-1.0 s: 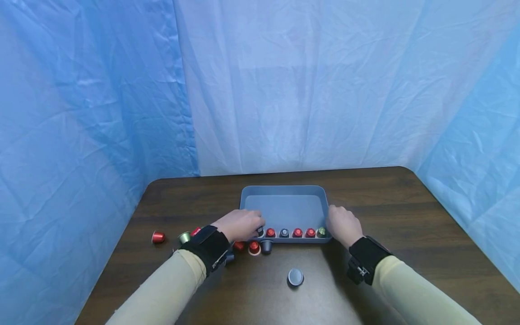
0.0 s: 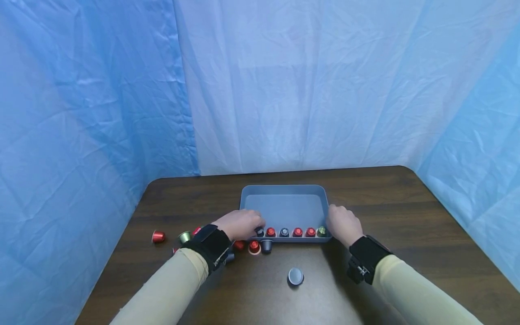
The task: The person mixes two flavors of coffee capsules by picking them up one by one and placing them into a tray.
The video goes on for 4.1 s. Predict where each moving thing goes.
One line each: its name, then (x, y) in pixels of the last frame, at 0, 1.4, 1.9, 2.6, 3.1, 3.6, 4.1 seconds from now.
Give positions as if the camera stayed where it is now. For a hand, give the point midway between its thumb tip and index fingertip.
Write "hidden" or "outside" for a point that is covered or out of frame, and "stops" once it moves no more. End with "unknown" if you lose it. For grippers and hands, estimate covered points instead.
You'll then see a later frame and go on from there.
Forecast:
left hand: (258, 234) (307, 282) (317, 289) (305, 286) (291, 283) (289, 280) (291, 275)

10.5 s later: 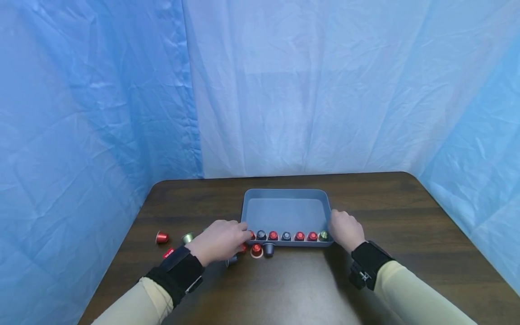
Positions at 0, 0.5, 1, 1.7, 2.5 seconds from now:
left hand: (244, 246) (243, 250) (238, 252) (233, 258) (244, 249)

